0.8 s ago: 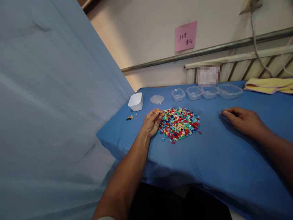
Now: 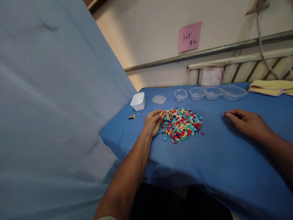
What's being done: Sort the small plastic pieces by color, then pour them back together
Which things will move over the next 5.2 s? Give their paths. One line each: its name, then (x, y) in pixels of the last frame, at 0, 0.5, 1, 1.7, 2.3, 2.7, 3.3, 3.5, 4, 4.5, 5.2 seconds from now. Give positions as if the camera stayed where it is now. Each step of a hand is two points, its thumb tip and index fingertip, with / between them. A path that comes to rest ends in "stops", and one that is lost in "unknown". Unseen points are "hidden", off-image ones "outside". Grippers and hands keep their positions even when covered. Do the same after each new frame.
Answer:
pile of small colorful plastic pieces: (181, 124) (181, 124) (183, 122) (184, 122) (185, 122) (185, 121) (178, 119) (182, 120) (180, 120) stops
left hand: (163, 115)/(161, 112) (163, 112)/(163, 112) (173, 119)/(166, 113) unknown
right hand: (226, 115)/(225, 116) (226, 114)/(225, 115) (224, 113)/(222, 115) (224, 113)/(221, 114) (224, 113)/(221, 115) (214, 122)/(210, 121) (208, 121)/(209, 119) (207, 121)/(208, 119) (217, 108)/(215, 112) (216, 108)/(214, 113) (216, 111)/(216, 115)

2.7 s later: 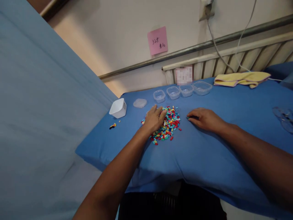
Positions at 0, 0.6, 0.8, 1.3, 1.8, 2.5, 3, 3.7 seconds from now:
pile of small colorful plastic pieces: (165, 123) (157, 123) (161, 123) (160, 123) (161, 124) stops
left hand: (165, 112)/(162, 108) (182, 121)/(184, 121) (171, 118)/(172, 119) (183, 111)/(178, 109) (168, 114)/(167, 116) (163, 112)/(160, 107) (169, 128)/(167, 118) (169, 123)/(165, 114)
right hand: (189, 119)/(186, 119) (182, 120)/(184, 118) (181, 121)/(183, 118) (187, 107)/(189, 110) (186, 108)/(188, 111) (187, 109)/(190, 113) (187, 111)/(190, 114) (187, 112)/(190, 114)

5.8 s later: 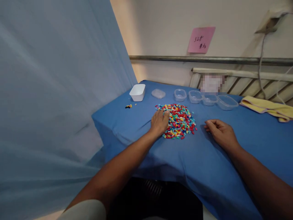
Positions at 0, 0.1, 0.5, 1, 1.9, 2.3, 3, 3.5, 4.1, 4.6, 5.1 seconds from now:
pile of small colorful plastic pieces: hidden hidden (177, 119) (177, 120) (173, 118) (176, 121) (174, 122) (171, 120) stops
large clear plastic container: (227, 102) (227, 102) (227, 102) (227, 102) (227, 102) (227, 102) (227, 102) (227, 102) (224, 101) (230, 110) (219, 114)
right hand: (205, 121)/(205, 125) (206, 121)/(205, 125) (205, 122)/(204, 126) (205, 122)/(204, 126) (199, 111)/(199, 114) (186, 104)/(184, 104) (168, 103)/(168, 105) (168, 120)/(166, 112) (225, 106)/(228, 99) (232, 114)/(233, 115) (202, 115)/(204, 112)

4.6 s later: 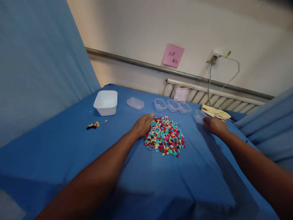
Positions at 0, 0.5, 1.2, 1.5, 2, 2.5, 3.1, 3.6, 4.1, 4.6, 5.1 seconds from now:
large clear plastic container: (201, 118) (200, 124) (200, 124) (200, 124) (200, 124) (200, 124) (200, 124) (200, 124) (200, 124) (196, 123) (196, 125)
left hand: (154, 114)/(156, 119) (154, 114)/(156, 119) (157, 117)/(158, 124) (164, 138)/(165, 126) (156, 141)/(159, 130) (161, 130)/(166, 121) (159, 124)/(162, 122) (156, 124)/(160, 122) (164, 126)/(160, 118) (184, 129)/(175, 120) (168, 133)/(166, 124)
right hand: (204, 122)/(203, 122) (190, 127)/(188, 123) (162, 128)/(156, 125) (172, 143)/(168, 128) (171, 142)/(169, 125) (170, 133)/(168, 122) (171, 129)/(166, 125) (162, 138)/(156, 132) (185, 134)/(177, 126) (199, 124)/(196, 119) unknown

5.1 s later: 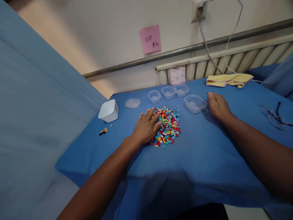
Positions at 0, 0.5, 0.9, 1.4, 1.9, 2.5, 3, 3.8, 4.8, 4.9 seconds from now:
left hand: (161, 123)/(160, 114) (156, 107)/(155, 111) (163, 122)/(162, 118) (177, 118)/(173, 112) (152, 123)/(148, 116) (163, 145)/(154, 126) (163, 123)/(157, 113) (171, 136)/(170, 124) (181, 118)/(179, 117) (175, 119)/(174, 119)

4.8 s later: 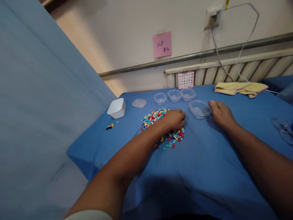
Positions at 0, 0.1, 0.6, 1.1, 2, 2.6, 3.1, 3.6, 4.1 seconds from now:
left hand: (185, 122)/(182, 120) (178, 122)/(177, 122) (182, 150)/(186, 141) (161, 143)/(164, 134) (178, 128)/(174, 117) (166, 118)/(161, 112) (165, 121)/(165, 114) (160, 146)/(158, 148) (153, 143)/(151, 144)

